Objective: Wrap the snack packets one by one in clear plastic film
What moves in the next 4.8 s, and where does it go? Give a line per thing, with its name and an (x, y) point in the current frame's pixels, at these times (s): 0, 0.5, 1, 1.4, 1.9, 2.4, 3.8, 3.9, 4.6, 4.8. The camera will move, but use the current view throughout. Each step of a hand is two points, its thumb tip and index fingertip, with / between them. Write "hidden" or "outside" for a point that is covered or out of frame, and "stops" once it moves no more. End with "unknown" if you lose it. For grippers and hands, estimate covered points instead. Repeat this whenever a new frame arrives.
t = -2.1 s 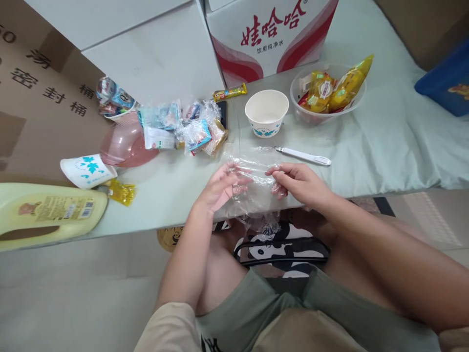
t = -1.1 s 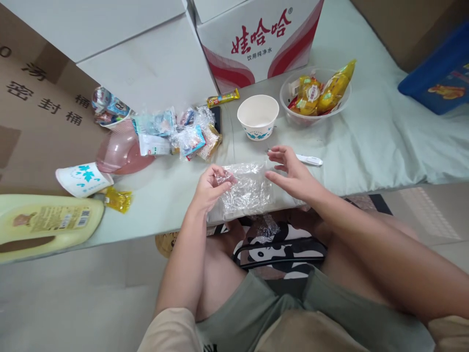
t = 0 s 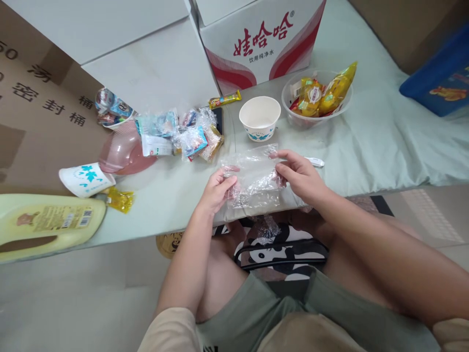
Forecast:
clear plastic film sheet: (253, 176) (254, 177) (253, 171) (250, 180) (248, 155) (234, 140) hidden hidden (268, 131) (268, 131)
left hand: (238, 177)/(236, 172) (244, 186)/(232, 172) (257, 186)/(247, 165) (252, 177)/(250, 172) (248, 160)/(236, 161) (233, 145)/(223, 151) (264, 129)/(267, 128) (269, 132)/(272, 132) (206, 155)/(198, 140) (190, 152)/(192, 141)
right hand: (272, 165)/(269, 162) (267, 176)/(270, 161) (258, 187)/(265, 188) (259, 177)/(263, 172) (264, 152)/(265, 143) (259, 161)/(254, 154) (255, 169)/(247, 169) (256, 168)/(248, 169) (248, 175)/(242, 177) (250, 177)/(244, 178)

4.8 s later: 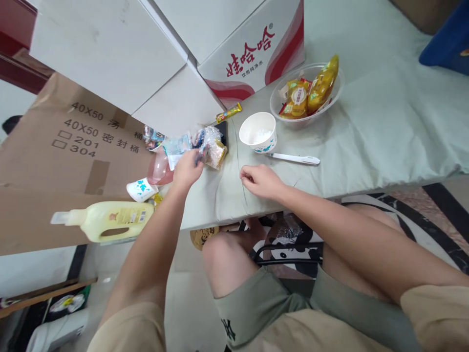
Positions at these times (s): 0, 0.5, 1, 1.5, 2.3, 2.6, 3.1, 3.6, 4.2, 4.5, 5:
clear plastic film sheet: (202, 152) (241, 178) (244, 172) (234, 171) (222, 165) (243, 177) (237, 180) (244, 179) (249, 188) (246, 197) (248, 201)
blue and red snack packet: (200, 154) (236, 180) (241, 169) (230, 170) (218, 167) (243, 178) (245, 182) (243, 179) (247, 182) (245, 185) (240, 194)
white utility knife: (294, 158) (294, 158) (294, 158) (287, 158) (272, 163) (277, 159) (286, 161) stops
left hand: (200, 163)/(202, 154) (229, 165)/(229, 175) (229, 167)/(236, 161) (236, 176)/(221, 165) (220, 170)/(210, 163) (231, 174)/(236, 170) (228, 172)/(222, 168) (235, 180)/(233, 178) (242, 189)/(239, 177) (238, 183)/(240, 182) (232, 175)/(234, 180)
right hand: (246, 180)/(241, 182) (253, 189)/(236, 165) (261, 176)/(248, 172) (293, 164)/(294, 160) (274, 166)/(274, 168) (282, 162)/(279, 159) (264, 179)/(253, 175) (267, 172)/(263, 169) (263, 188)/(262, 190) (260, 193)/(254, 186) (249, 198)/(244, 194)

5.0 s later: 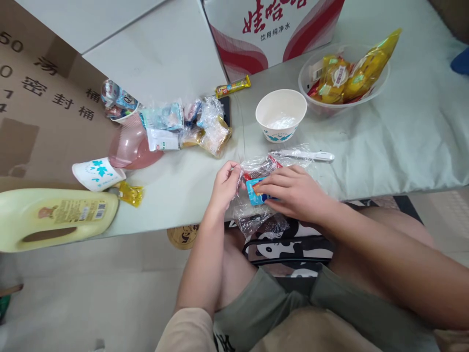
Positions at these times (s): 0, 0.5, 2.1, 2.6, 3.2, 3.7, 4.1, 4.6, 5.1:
clear plastic film sheet: (260, 198) (259, 201) (272, 182) (272, 183) (269, 183) (272, 187) (267, 189) (273, 185) (272, 178)
blue and red snack packet: (258, 190) (268, 185) hidden (330, 95) stops
left hand: (240, 165)/(241, 172) (244, 160)/(242, 170) (233, 151)/(235, 160) (235, 152)/(237, 161) (249, 176)/(242, 154) (233, 163)/(233, 163) (223, 163)/(219, 167) (226, 155)/(219, 159) (214, 151)/(206, 150)
right hand: (266, 195)/(257, 189) (278, 182)/(264, 171) unknown

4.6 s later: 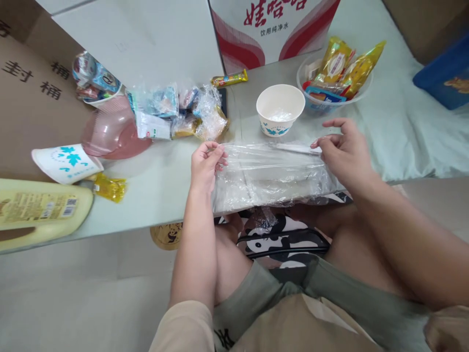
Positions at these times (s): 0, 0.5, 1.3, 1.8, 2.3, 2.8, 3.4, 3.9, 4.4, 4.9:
clear plastic film sheet: (273, 176) (271, 169) (270, 171) (268, 166) (268, 164) (273, 168) (274, 210) (272, 181) (265, 180) (263, 182)
left hand: (227, 145)/(218, 149) (216, 139)/(205, 140) (218, 149)/(197, 130) (214, 146)/(210, 141) (212, 146)/(210, 151) (211, 139)/(213, 148) (252, 157)/(251, 166) (250, 163)/(241, 168) (258, 163)/(252, 154) (260, 167)/(254, 168)
right hand: (315, 142)/(320, 127) (323, 132)/(328, 123) (316, 143)/(332, 115) (316, 144)/(324, 121) (331, 133)/(331, 139) (330, 127)/(335, 131) (273, 194)/(266, 188) (279, 168)/(288, 175) (278, 161)/(284, 165) (280, 165)/(271, 148)

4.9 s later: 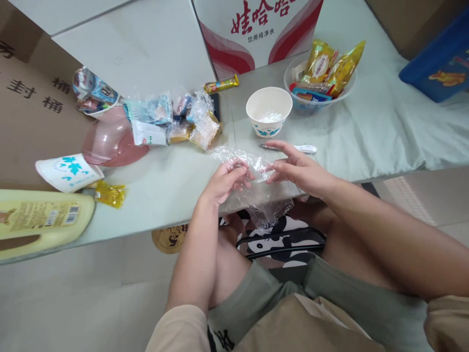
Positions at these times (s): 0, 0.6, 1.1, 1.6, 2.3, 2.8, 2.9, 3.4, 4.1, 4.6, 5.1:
clear plastic film sheet: (255, 182) (255, 165) (252, 176) (264, 198) (279, 231) (281, 231) (286, 237) (289, 248) (289, 245) (292, 242) (292, 235)
left hand: (252, 168)/(247, 169) (248, 164)/(227, 137) (242, 172)/(234, 152) (260, 203)/(249, 182) (278, 253)/(261, 227) (273, 251)/(253, 224) (276, 255)/(257, 227) (279, 263)/(262, 229) (277, 260)/(260, 228) (278, 262)/(262, 230) (264, 247)/(247, 224)
right hand: (269, 165)/(261, 149) (270, 168)/(272, 136) (273, 174)/(261, 163) (282, 195)/(264, 169) (303, 246)/(289, 225) (302, 233)/(293, 203) (301, 226)/(297, 195) (304, 218)/(307, 214) (306, 215)/(306, 214) (318, 203)/(319, 197) (315, 219)/(314, 200)

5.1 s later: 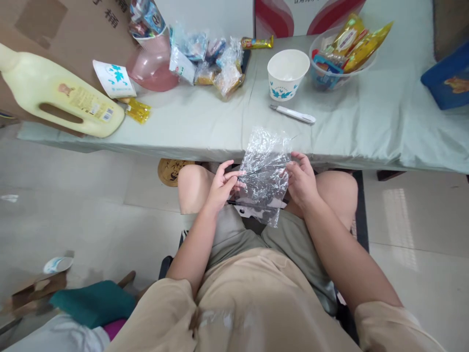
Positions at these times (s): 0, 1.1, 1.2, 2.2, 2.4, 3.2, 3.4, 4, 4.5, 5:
clear plastic film sheet: (263, 176) (255, 177) (255, 177) (259, 187) (253, 187) (256, 183) (257, 181) (253, 183) (262, 168) (254, 183)
left hand: (239, 176)/(233, 163) (247, 188)/(249, 172) (244, 184)/(248, 174) (251, 187)/(247, 179) (243, 180)/(238, 174) (248, 179)/(247, 177) (243, 180)/(241, 173) (242, 183)/(239, 177) (243, 177)/(238, 177) (256, 187)/(258, 181)
right hand: (283, 165)/(290, 156) (268, 181)/(260, 170) (270, 181)/(262, 170) (268, 172)/(269, 167) (263, 184)/(268, 165) (263, 180)/(261, 176) (269, 176)/(264, 167) (263, 183)/(266, 176) (273, 174)/(276, 175) (258, 183)/(260, 185)

